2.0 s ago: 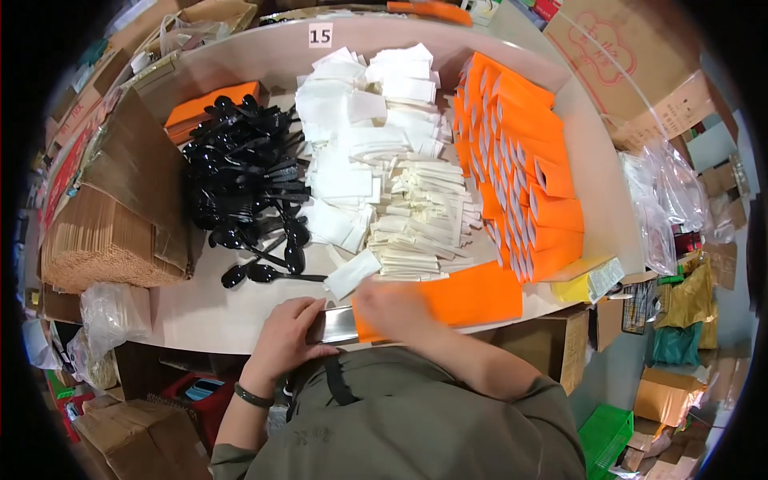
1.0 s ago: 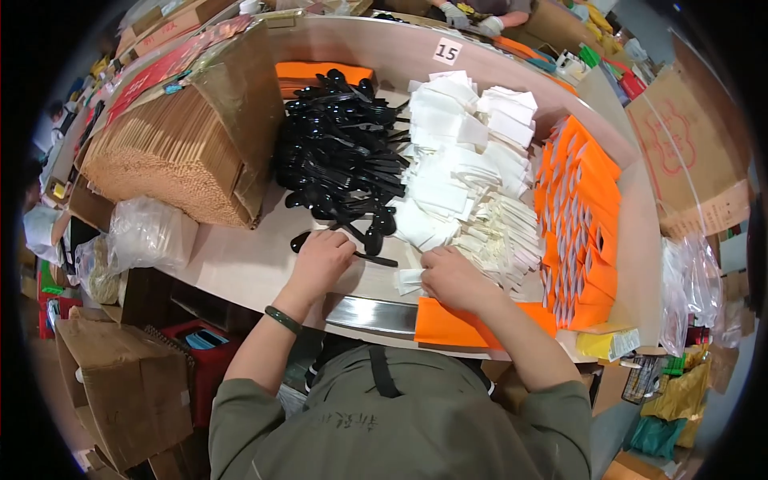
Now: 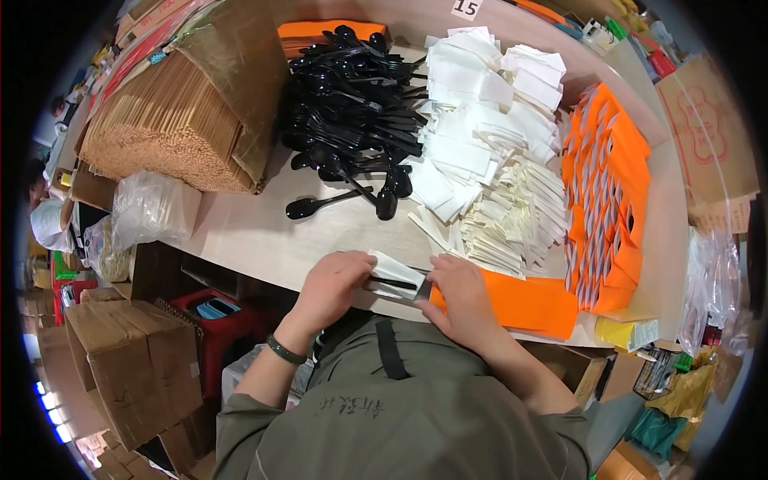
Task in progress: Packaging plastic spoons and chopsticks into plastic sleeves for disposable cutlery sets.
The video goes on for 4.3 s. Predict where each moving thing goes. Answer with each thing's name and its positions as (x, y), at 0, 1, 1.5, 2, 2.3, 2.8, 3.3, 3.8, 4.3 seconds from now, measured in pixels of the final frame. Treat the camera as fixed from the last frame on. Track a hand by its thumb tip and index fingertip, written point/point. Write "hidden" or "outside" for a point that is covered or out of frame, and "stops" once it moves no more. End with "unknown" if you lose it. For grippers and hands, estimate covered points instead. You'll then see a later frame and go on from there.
metal loading scoop: (402, 286) (402, 286) (402, 286) (402, 286) (402, 286) (392, 260) (422, 238) (440, 268) (395, 294)
orange plastic sleeve: (510, 301) (510, 301) (510, 301) (510, 301) (510, 301) (502, 306) (617, 244) hidden hidden
pair of wooden chopsticks: hidden hidden hidden (273, 190) (373, 264) hidden hidden hidden hidden
left hand: (363, 272)/(365, 267) (388, 271)/(386, 261) (204, 95)/(193, 102) (233, 230)/(240, 231) (328, 256)/(325, 253) (429, 293)/(422, 265) (383, 282)/(378, 255) (401, 310)/(401, 285) (383, 309)/(397, 267)
right hand: (421, 300)/(431, 275) (418, 307)/(403, 287) (418, 312)/(415, 297) (432, 308)/(418, 292) (430, 311)/(417, 292) (428, 306)/(434, 277) (540, 245)/(545, 243) (455, 301)/(472, 293) (417, 283)/(429, 283)

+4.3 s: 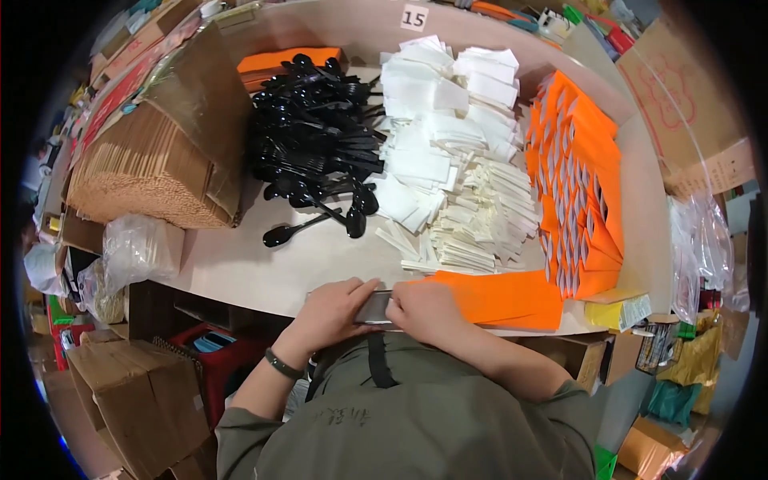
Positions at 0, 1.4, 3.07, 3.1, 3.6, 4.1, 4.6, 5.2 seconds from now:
metal loading scoop: (376, 308) (364, 296) (364, 296) (364, 296) (378, 292) (449, 290) (392, 294) (375, 305)
black plastic spoon: (296, 228) (345, 287) (367, 303) (367, 303) hidden hidden hidden hidden
left hand: (365, 324)/(372, 283) (332, 295)/(331, 289) (336, 286)/(329, 278) (344, 284)/(336, 275) (393, 307)/(387, 267) (415, 344)/(411, 315) (363, 326)/(358, 290) (354, 291)/(348, 263)
right hand: (394, 295)/(406, 294) (373, 306)/(378, 300) (397, 320)/(384, 297) (397, 319)/(387, 294) (412, 315)/(408, 296) (480, 317)/(482, 299) (431, 295)/(441, 297) (504, 248)/(509, 243)

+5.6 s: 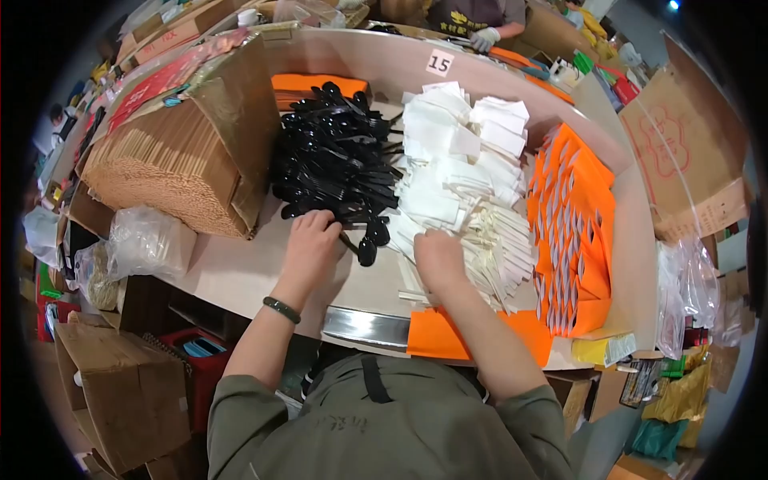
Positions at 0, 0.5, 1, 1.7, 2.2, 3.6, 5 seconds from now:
metal loading scoop: (368, 328) (368, 328) (368, 328) (368, 328) (368, 328) (413, 288) (384, 316)
orange plastic sleeve: (480, 336) (480, 336) (480, 336) (480, 336) (480, 336) (586, 287) hidden
black plastic spoon: (342, 236) (319, 241) (362, 321) (372, 329) (372, 329) hidden hidden
folded white napkin: (410, 238) (366, 318) (384, 324) (384, 324) (384, 324) hidden hidden
left hand: (331, 241)/(337, 231) (311, 258)/(311, 249) (352, 320)/(351, 314) (216, 138)/(204, 143) (285, 307)/(292, 304) (381, 340)/(375, 320) (328, 272)/(325, 257)
right hand: (424, 251)/(425, 251) (391, 324)/(393, 320) (401, 337)/(402, 322) (411, 352)/(404, 337) (415, 354)/(403, 336) (512, 297)/(523, 284) (443, 253)/(449, 252)

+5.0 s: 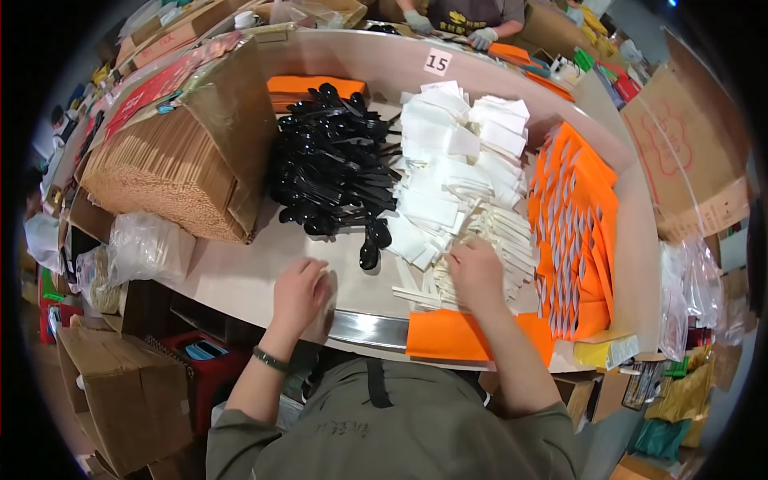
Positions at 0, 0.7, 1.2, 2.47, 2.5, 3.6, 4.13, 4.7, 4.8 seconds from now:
metal loading scoop: (370, 330) (370, 330) (370, 330) (370, 330) (370, 330) (370, 334) (483, 373) (367, 342) (367, 336)
black plastic spoon: hidden (358, 225) (326, 308) (363, 323) (363, 323) hidden hidden hidden hidden
folded white napkin: hidden (362, 313) (386, 321) (386, 321) (386, 321) hidden hidden hidden hidden
pair of wooden chopsticks: hidden hidden hidden (281, 261) (315, 287) hidden hidden hidden hidden
left hand: (328, 277)/(325, 263) (340, 248)/(353, 236) (384, 310)/(394, 303) (233, 286)/(237, 285) (255, 295)/(258, 295) (372, 340)/(374, 320) (431, 386)/(439, 357) (344, 354)/(358, 322) (356, 349)/(372, 314)
right hand: (444, 258)/(450, 257) (389, 320)/(394, 317) (408, 315)/(408, 306) (410, 353)/(398, 336) (411, 354)/(399, 337) (401, 356)/(398, 341) (442, 352)/(444, 330) (405, 335)/(412, 333) (403, 329)/(412, 324)

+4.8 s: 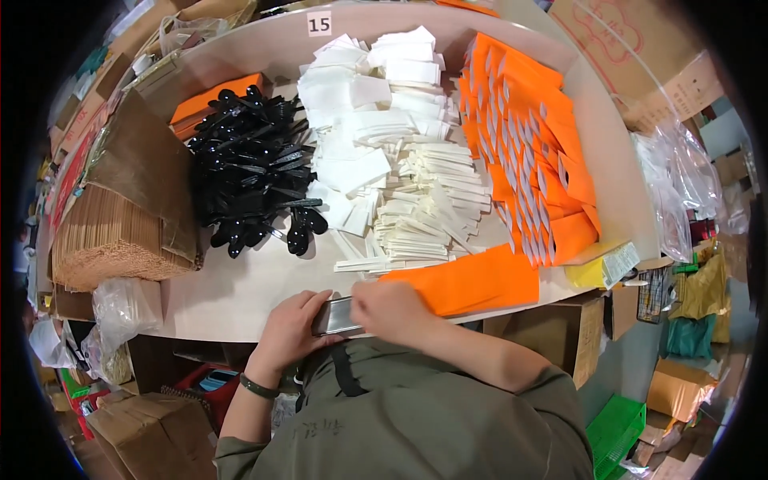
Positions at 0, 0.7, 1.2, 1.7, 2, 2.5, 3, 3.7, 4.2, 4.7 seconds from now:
metal loading scoop: (338, 317) (333, 308) (333, 308) (333, 308) (333, 308) (333, 308) (333, 308) (333, 308) (333, 308) (323, 313)
orange plastic sleeve: (456, 286) (446, 288) (446, 288) (446, 288) (446, 288) (446, 288) (446, 288) (446, 288) (432, 297) (455, 286)
black plastic spoon: hidden hidden hidden hidden (291, 252) (292, 283) (326, 313) (326, 313) (326, 313) hidden
folded white napkin: hidden (335, 200) (312, 309) (319, 304) (319, 304) (319, 304) (319, 304) (319, 304) hidden hidden
pair of wooden chopsticks: hidden hidden hidden hidden hidden hidden hidden (107, 258) (327, 305) hidden
left hand: (324, 335)/(325, 296) (260, 229)/(262, 219) (265, 203)/(264, 195) (300, 240)/(298, 208) (292, 263)/(288, 250) (277, 302)/(275, 289) (123, 230)/(119, 229) (134, 303)/(144, 299) (307, 310)/(298, 303) (331, 320)/(319, 288)
right hand: (363, 301)/(371, 293) (349, 208)/(353, 207) (342, 313)/(345, 305) (380, 293)/(385, 281) (437, 248)/(448, 248) (369, 309)/(366, 291) (356, 326)/(342, 312) (379, 328)/(358, 312) (368, 332)/(341, 311) (365, 324)/(361, 314)

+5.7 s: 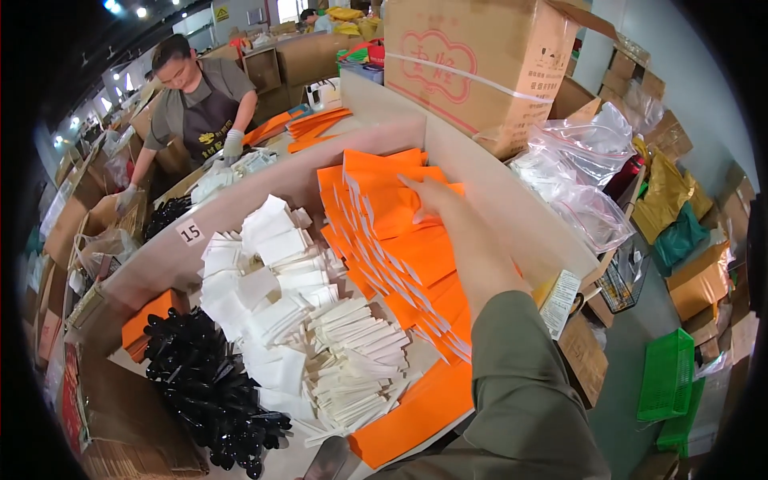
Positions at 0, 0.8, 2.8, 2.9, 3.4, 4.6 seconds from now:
metal loading scoop: (329, 460) (416, 434) (326, 454) stops
orange plastic sleeve: (414, 414) (430, 390) (408, 414) stops
black plastic spoon: hidden hidden hidden (251, 435) (316, 462) (298, 461)
left hand: outside outside/(378, 462) (251, 431)/(247, 426) (259, 443)/(254, 437) (318, 469)/(308, 462) (102, 461)/(96, 453)
right hand: (429, 225)/(411, 177) (400, 443)/(390, 430) (324, 456)/(311, 451) (340, 465)/(316, 459) (355, 468)/(324, 456) (360, 465)/(333, 455)

